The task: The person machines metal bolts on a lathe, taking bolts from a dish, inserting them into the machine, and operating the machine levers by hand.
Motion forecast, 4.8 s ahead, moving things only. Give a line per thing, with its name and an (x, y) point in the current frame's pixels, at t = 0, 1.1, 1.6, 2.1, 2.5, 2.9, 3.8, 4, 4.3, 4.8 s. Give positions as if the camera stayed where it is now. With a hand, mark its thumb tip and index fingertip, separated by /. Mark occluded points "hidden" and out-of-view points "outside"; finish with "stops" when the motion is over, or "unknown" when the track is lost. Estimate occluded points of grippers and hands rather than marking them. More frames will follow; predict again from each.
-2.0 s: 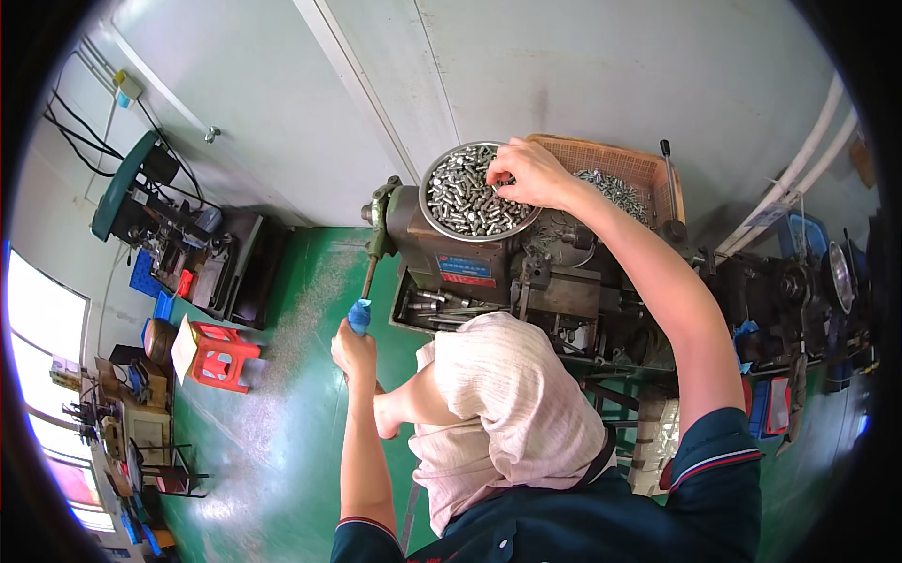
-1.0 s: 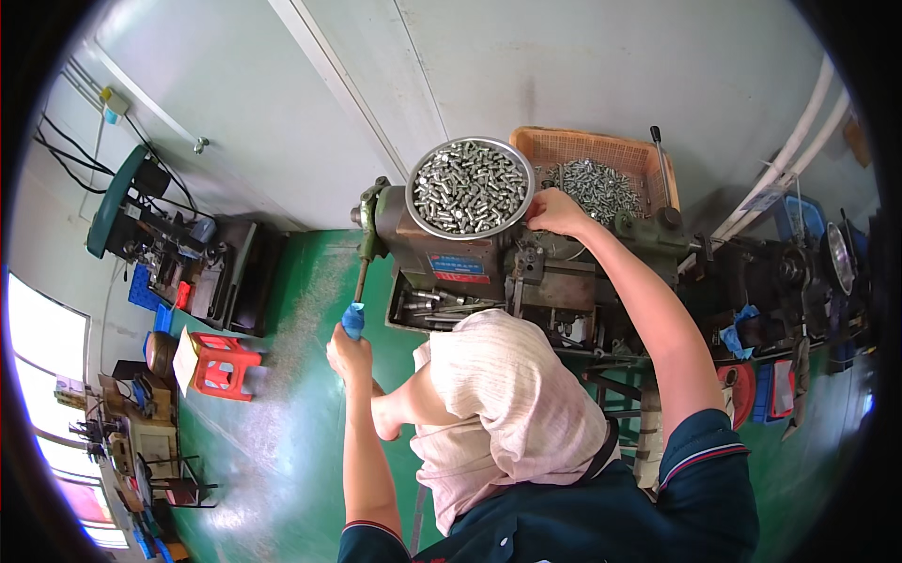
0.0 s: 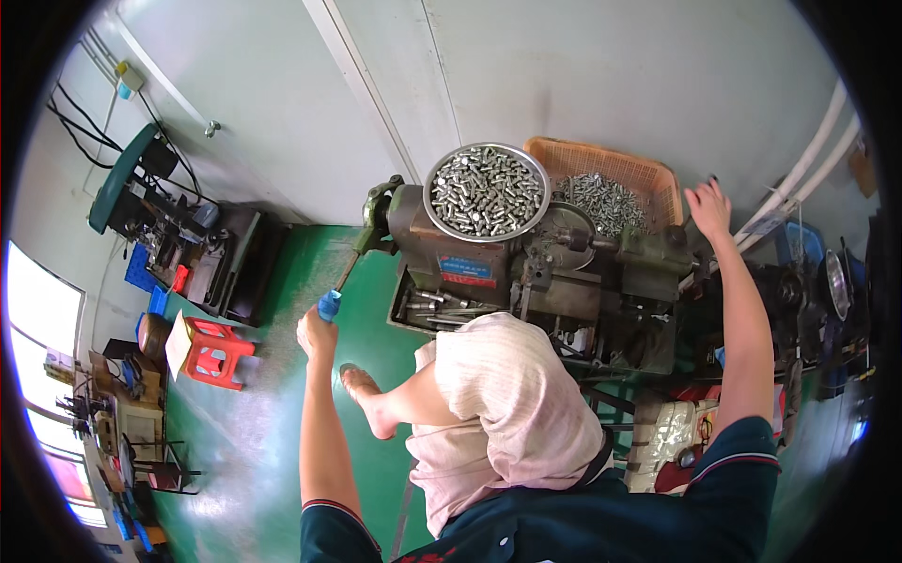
lever with blue-wrapped handle: (341, 280) (342, 279) (341, 279) (335, 281) (355, 279) (367, 281) stops
steel lever with black grip: (700, 211) (711, 257) (673, 209) (675, 185) stops
small metal bolt: hidden hidden hidden hidden hidden hidden (523, 180) (556, 175) (543, 215) hidden
left hand: (325, 320)/(324, 312) (324, 322)/(323, 308) (324, 321)/(321, 311) (320, 327)/(317, 315) (349, 323)/(339, 313) (355, 333)/(347, 321) stops
right hand: (691, 194)/(698, 195) (718, 262)/(737, 277) (652, 204)/(660, 190) (529, 229)/(529, 220) (534, 231)/(532, 221) (546, 173)/(553, 168) (526, 181)/(532, 176) (560, 180)/(562, 175) (542, 230)/(543, 223) (537, 236)/(538, 230)

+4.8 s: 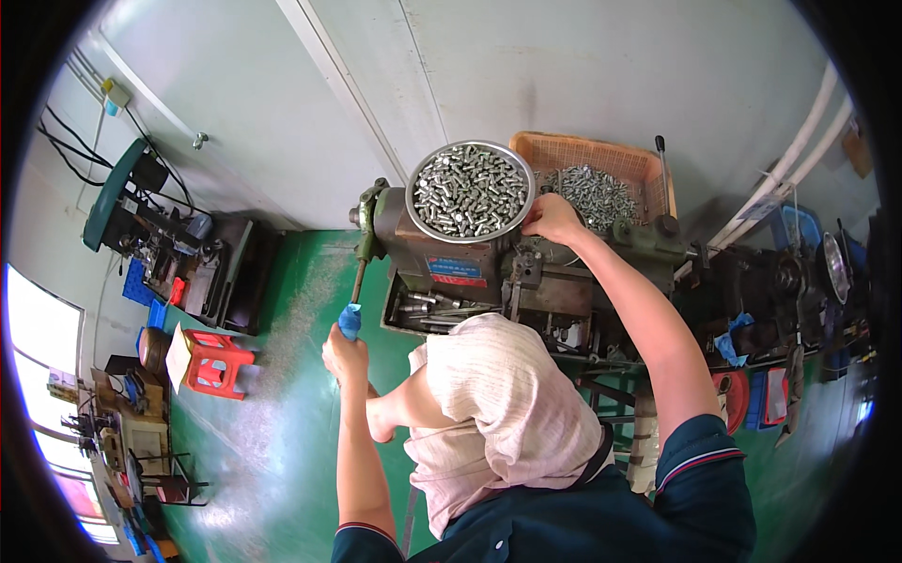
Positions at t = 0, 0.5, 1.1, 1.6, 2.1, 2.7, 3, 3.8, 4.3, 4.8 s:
lever with blue-wrapped handle: (357, 289) (331, 287) (331, 286) (329, 289) (329, 288) (332, 286) (348, 289) (358, 287) stops
steel lever with black grip: (664, 175) (664, 175) (707, 242) (706, 245) (706, 245) (666, 174) stops
left hand: (349, 339)/(344, 331) (316, 329)/(315, 321) (317, 331)/(315, 322) (318, 330)/(315, 319) (316, 331)/(313, 319) (316, 330)/(313, 321) (339, 338)/(334, 327) (354, 335)/(341, 326) (383, 365)/(382, 362) (458, 349)/(456, 348)
right hand: (525, 233)/(526, 227) (593, 176)/(592, 175) (715, 246)/(734, 260) (713, 250)/(733, 262) (711, 250)/(730, 258) (529, 225)/(528, 218) (526, 231)/(526, 225) (453, 161)/(477, 137) (453, 154)/(489, 137) (461, 148)/(489, 138)

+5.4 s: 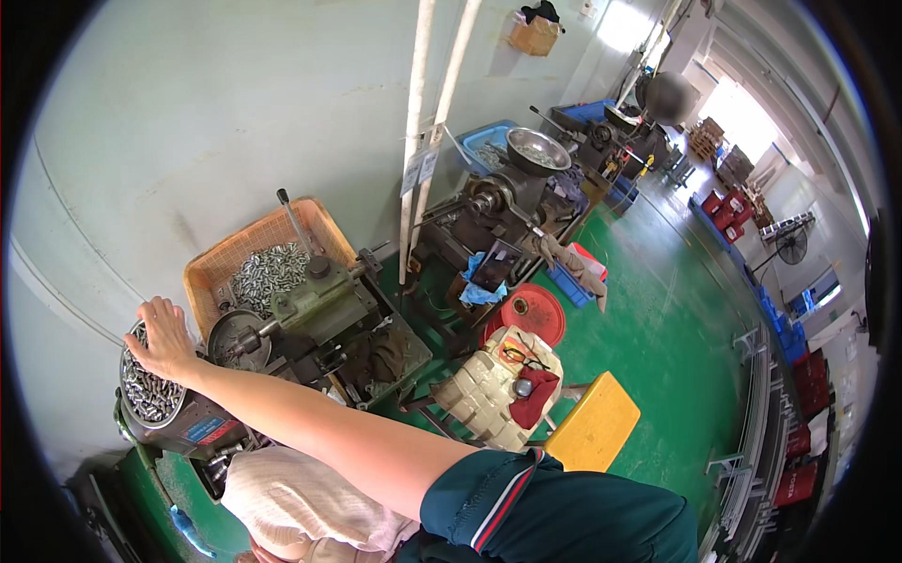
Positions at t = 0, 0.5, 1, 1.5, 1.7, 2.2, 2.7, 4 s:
left hand: (316, 488)/(316, 488) (301, 493)/(304, 493) (277, 499)/(281, 499) (272, 508)/(278, 509) (270, 509)/(277, 509) (267, 513)/(276, 512) (265, 513)/(276, 512) (257, 544)/(271, 538)

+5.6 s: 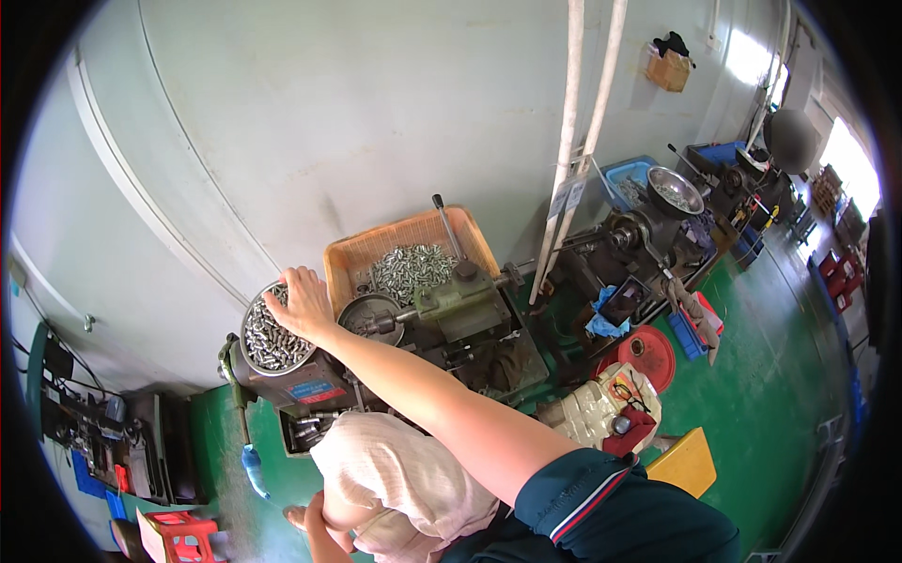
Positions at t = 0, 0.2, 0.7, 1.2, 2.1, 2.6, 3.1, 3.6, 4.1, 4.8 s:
left hand: (315, 496)/(334, 487) (315, 497)/(335, 487) (316, 497)/(332, 494) (314, 494)/(332, 489) (311, 500)/(326, 494) (316, 496)/(328, 490) (310, 502)/(328, 501) (293, 497)/(290, 496) (348, 526)/(334, 524) (359, 557)/(339, 545)

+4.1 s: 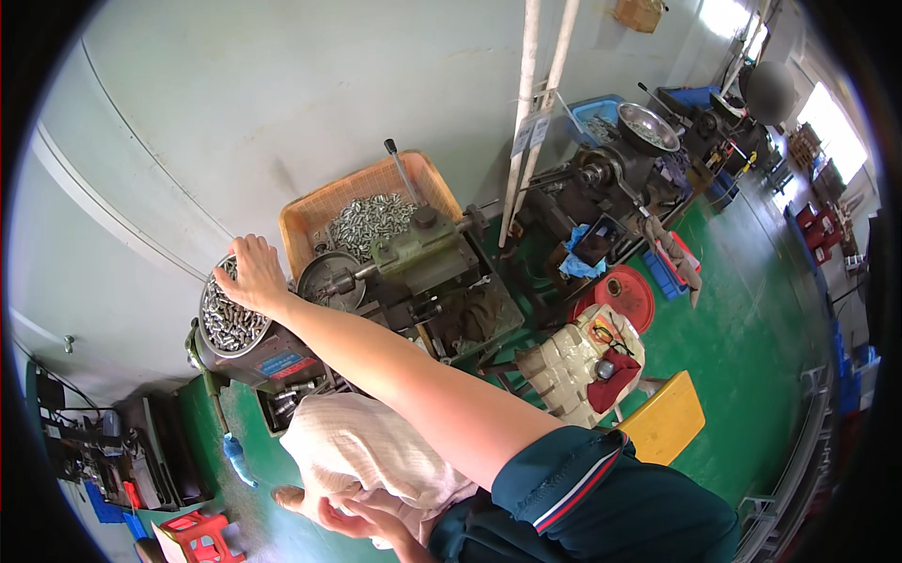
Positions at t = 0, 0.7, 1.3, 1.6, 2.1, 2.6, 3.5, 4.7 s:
left hand: (338, 503)/(325, 502) (353, 536)/(332, 525) (219, 475)/(190, 474) (237, 462)/(215, 459) (241, 445)/(219, 441) (242, 450)/(235, 449) (243, 452)/(232, 450) (236, 449)/(241, 442)

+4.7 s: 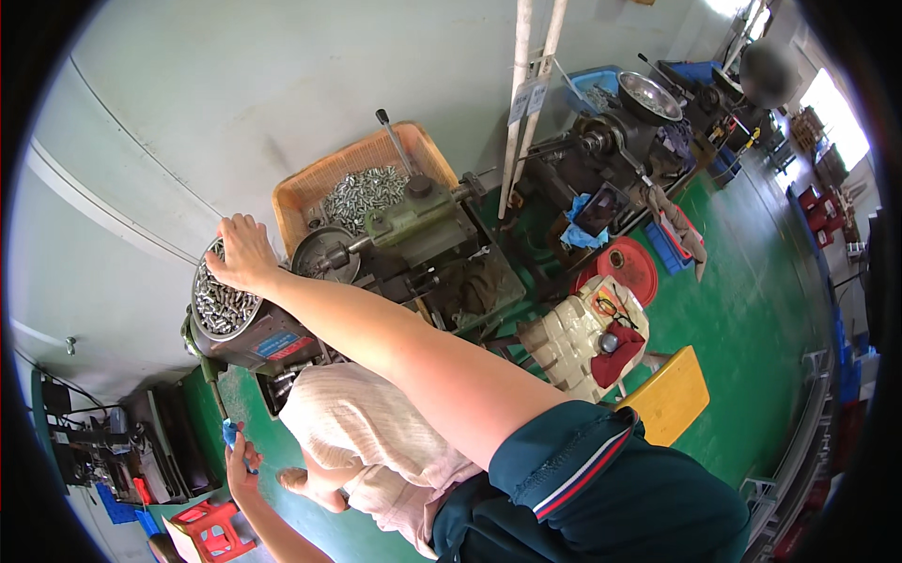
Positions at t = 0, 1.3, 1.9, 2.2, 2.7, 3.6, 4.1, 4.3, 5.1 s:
lever with blue-wrapped handle: (221, 405) (215, 410) (215, 410) (215, 410) (215, 410) (215, 406) (215, 408) (214, 407) (204, 416)
small metal bolt: hidden hidden (237, 286) (235, 293) (219, 271) (299, 268) (300, 268) (300, 269) hidden
left hand: (236, 435)/(241, 427) (293, 448)/(298, 446) (306, 472)/(309, 466) (306, 468)/(307, 462) (287, 482)/(292, 476) (250, 439)/(232, 438) (251, 441)/(235, 440) (250, 439)/(236, 440) (223, 456)/(220, 453)
right hand: (213, 256)/(224, 233) (206, 263)/(216, 242) (241, 287)/(244, 281) (237, 300)/(241, 286) (227, 281)/(227, 266) (310, 280)/(309, 270) (309, 278)/(307, 270) stops

